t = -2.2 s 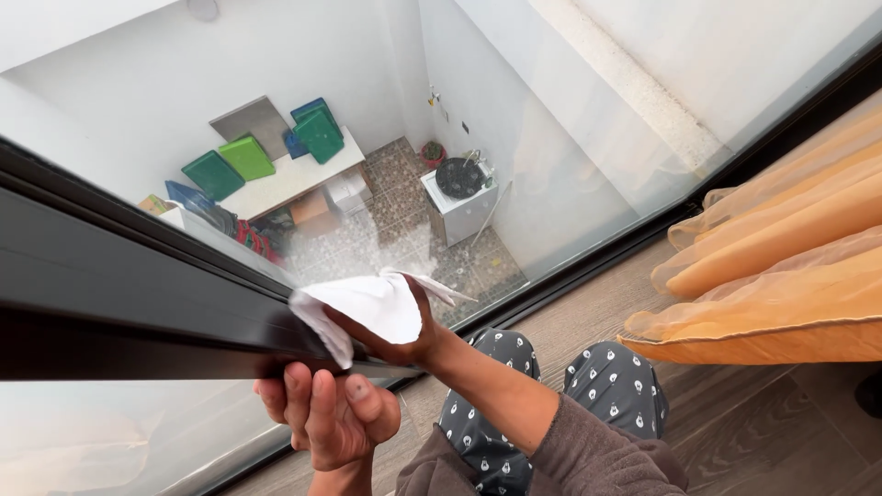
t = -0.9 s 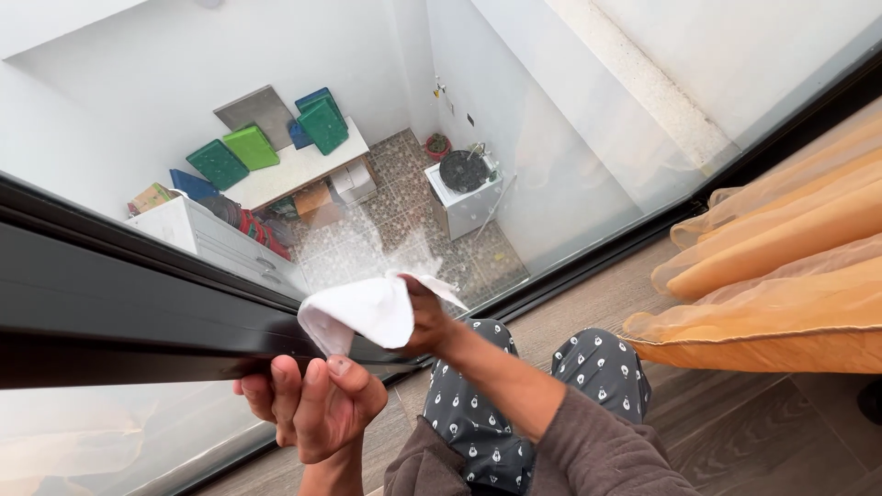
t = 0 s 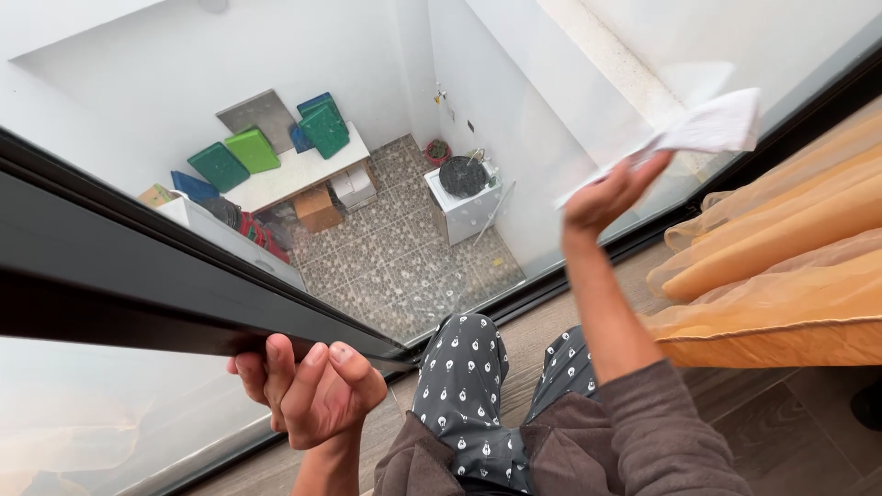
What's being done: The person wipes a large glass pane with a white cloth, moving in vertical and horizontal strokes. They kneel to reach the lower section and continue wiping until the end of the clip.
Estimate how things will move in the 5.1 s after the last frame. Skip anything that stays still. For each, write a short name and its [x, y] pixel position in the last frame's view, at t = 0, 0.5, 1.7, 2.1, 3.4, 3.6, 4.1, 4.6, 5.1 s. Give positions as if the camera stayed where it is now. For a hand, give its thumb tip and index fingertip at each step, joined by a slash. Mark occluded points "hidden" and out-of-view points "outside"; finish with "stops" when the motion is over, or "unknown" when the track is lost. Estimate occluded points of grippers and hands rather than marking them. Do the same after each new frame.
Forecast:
white cloth: [689, 134] [403, 272] [363, 310] [626, 182] [618, 183] [676, 161] [504, 241] [456, 255] [670, 145]
left hand: [326, 355]/[322, 358] [331, 360]/[327, 360] [339, 372]/[329, 373] [325, 366]/[331, 378] [320, 375]/[328, 387] [319, 372]/[322, 392] [313, 362]/[315, 376] [309, 357]/[305, 367] [327, 363]/[325, 377]
right hand: [626, 163]/[671, 149] [387, 287]/[372, 284] [361, 329]/[365, 327] [581, 196]/[598, 181] [563, 222]/[564, 226] [641, 180]/[673, 159] [463, 270]/[478, 255] [429, 289]/[436, 264] [611, 177]/[653, 155]

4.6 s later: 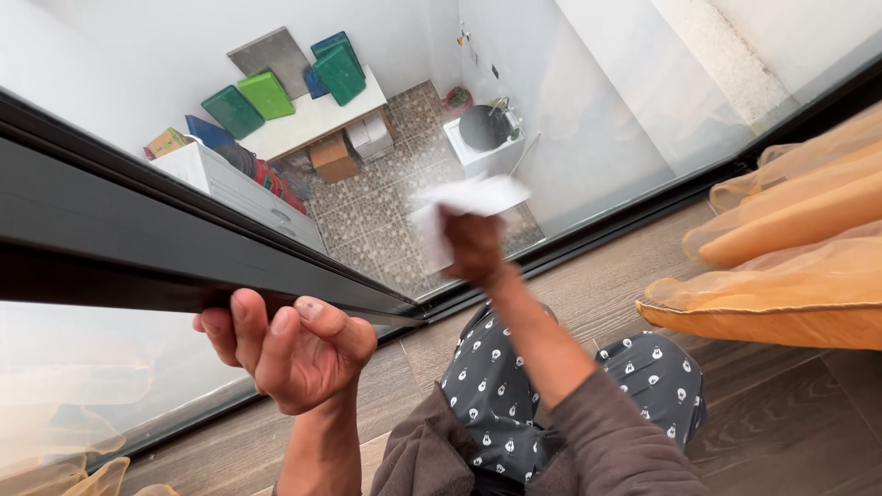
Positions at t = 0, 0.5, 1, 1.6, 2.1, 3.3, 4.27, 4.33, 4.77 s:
white cloth: [469, 204] [740, 72] [347, 235] [752, 25] [516, 67] [729, 5] [762, 35] [768, 33] [428, 161]
left hand: [296, 311]/[287, 323] [317, 319]/[311, 334] [331, 316]/[326, 309] [312, 323]/[306, 309] [298, 338]/[307, 315] [304, 320]/[312, 293] [330, 307]/[344, 297] [332, 308]/[347, 299] [336, 321]/[339, 304]
right hand: [437, 242]/[446, 214] [658, 114]/[715, 86] [368, 261]/[340, 256] [743, 36]/outside [478, 157]/[473, 127] [659, 66]/[735, 26] [694, 83]/[783, 53] [698, 75]/[791, 23] [398, 244]/[405, 188]

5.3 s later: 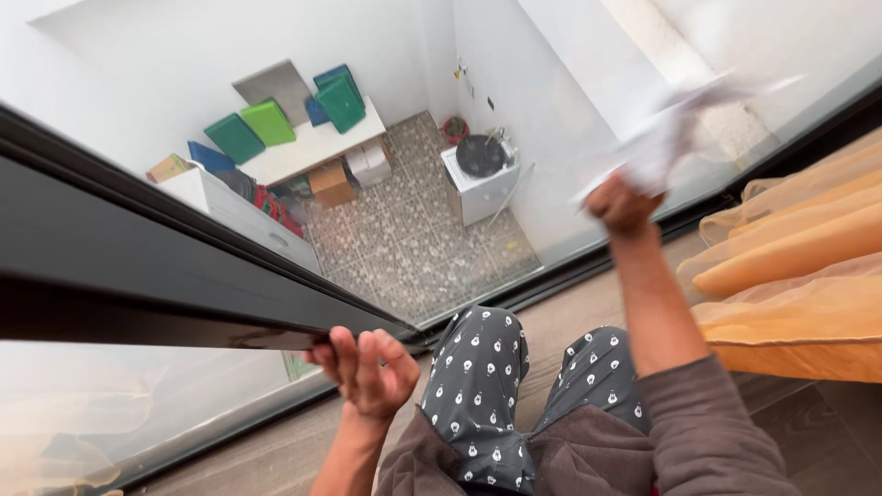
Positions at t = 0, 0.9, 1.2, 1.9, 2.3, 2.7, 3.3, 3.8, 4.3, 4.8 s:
white cloth: [664, 141] [415, 297] [636, 200] [462, 284] [537, 249] [519, 262] [519, 262] [521, 260] [518, 263] [485, 284]
left hand: [376, 341]/[367, 339] [422, 404]/[375, 375] [430, 372]/[375, 370] [417, 389]/[372, 362] [425, 378]/[380, 352] [425, 374]/[382, 347] [426, 371]/[385, 343] [432, 368]/[392, 339] stops
right hand: [622, 177]/[641, 146] [412, 323]/[409, 305] [584, 226]/[588, 231] [441, 295]/[461, 276] [527, 252]/[538, 245] [506, 262]/[514, 261] [504, 262]/[512, 265] [510, 259]/[517, 261] [505, 270]/[508, 264] [478, 282]/[480, 275]

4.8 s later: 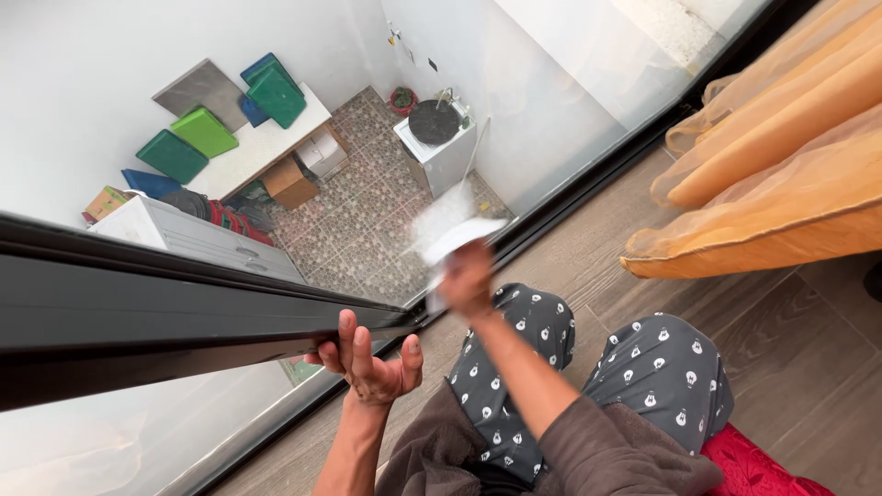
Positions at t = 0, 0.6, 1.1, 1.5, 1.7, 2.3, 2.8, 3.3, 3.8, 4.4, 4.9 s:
white cloth: [455, 244] [397, 258] [511, 191] [514, 180] [413, 225] [614, 49] [368, 225] [563, 66] [463, 143] [526, 90] [510, 128]
left hand: [413, 343]/[366, 329] [413, 355]/[372, 332] [409, 343]/[379, 334] [413, 341]/[385, 329] [414, 353]/[382, 329] [375, 332]/[344, 344] [383, 357]/[345, 357] [379, 359]/[338, 355] [380, 372]/[341, 355] [381, 363]/[354, 339] [389, 352]/[369, 341]
right hand: [447, 244]/[448, 235] [381, 291]/[393, 287] [511, 182]/[527, 157] [523, 181]/[549, 157] [393, 269]/[414, 244] [616, 64]/[660, 15] [360, 268]/[346, 241] [536, 145]/[561, 71] [459, 177]/[489, 119] [518, 144]/[515, 101] [521, 151]/[553, 107]

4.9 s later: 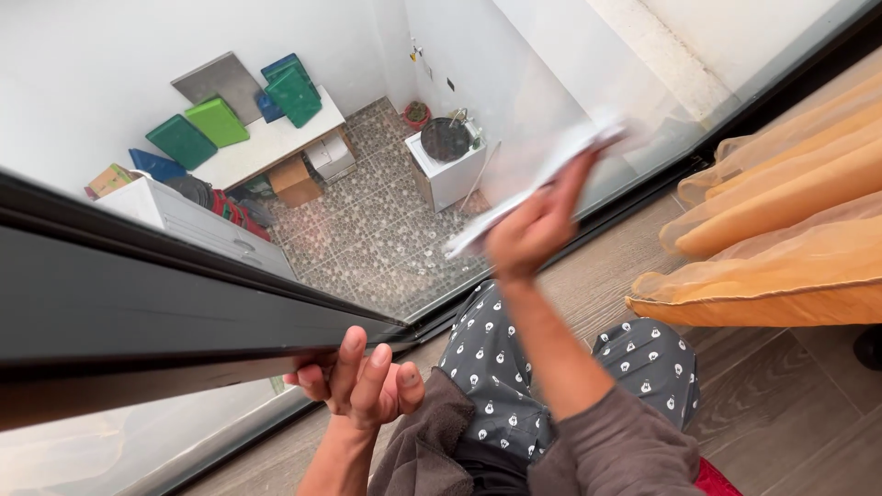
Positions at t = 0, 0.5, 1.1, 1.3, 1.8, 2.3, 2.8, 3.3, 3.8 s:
white cloth: [544, 168] [424, 245] [622, 125] [489, 195] [472, 202] [655, 98] [352, 250] [725, 51] [632, 153]
left hand: [403, 370]/[385, 357] [395, 366]/[374, 356] [405, 374]/[375, 375] [401, 370]/[369, 376] [386, 350]/[370, 363] [392, 348]/[380, 365] [379, 346]/[361, 364] [383, 349]/[367, 366] [389, 350]/[368, 364]
right hand: [552, 191]/[588, 154] [421, 279]/[425, 254] [608, 156]/[656, 116] [484, 229]/[506, 188] [454, 236]/[457, 215] [622, 150]/[682, 100] [374, 273]/[353, 269] [733, 71]/[780, 16] [620, 167]/[668, 133]

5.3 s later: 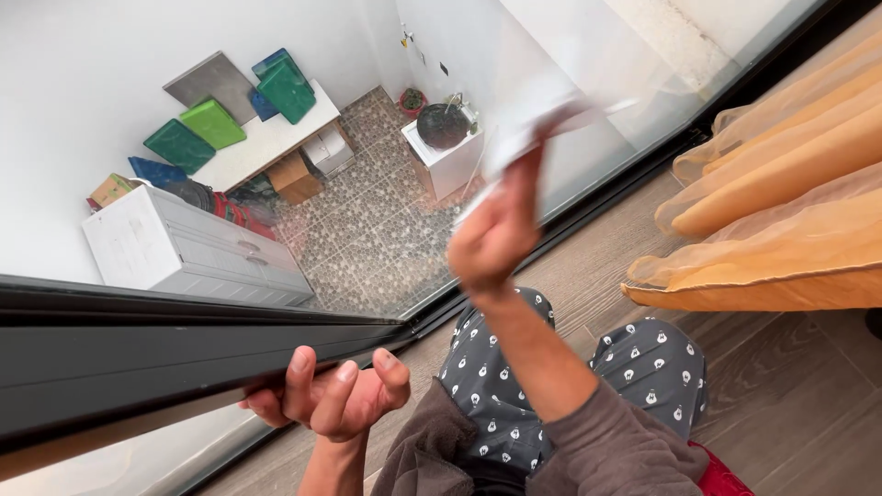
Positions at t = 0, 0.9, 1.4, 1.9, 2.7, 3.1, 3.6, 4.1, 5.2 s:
white cloth: [524, 141] [444, 191] [563, 123] [386, 238] [504, 174] [387, 275] [473, 313] [460, 354] [482, 333]
left hand: [374, 360]/[347, 376] [374, 360]/[350, 366] [365, 354]/[352, 350] [372, 349]/[368, 330] [372, 355]/[356, 353] [378, 357]/[374, 334] [448, 365]/[423, 330] [450, 352]/[439, 334] [441, 344]/[446, 340]
right hand: [503, 194]/[529, 149] [419, 272]/[428, 217] [540, 171]/[555, 135] [386, 291]/[372, 264] [493, 212]/[515, 172] [381, 327]/[376, 291] [463, 331]/[468, 281] [466, 330]/[466, 314] [525, 315]/[523, 295]

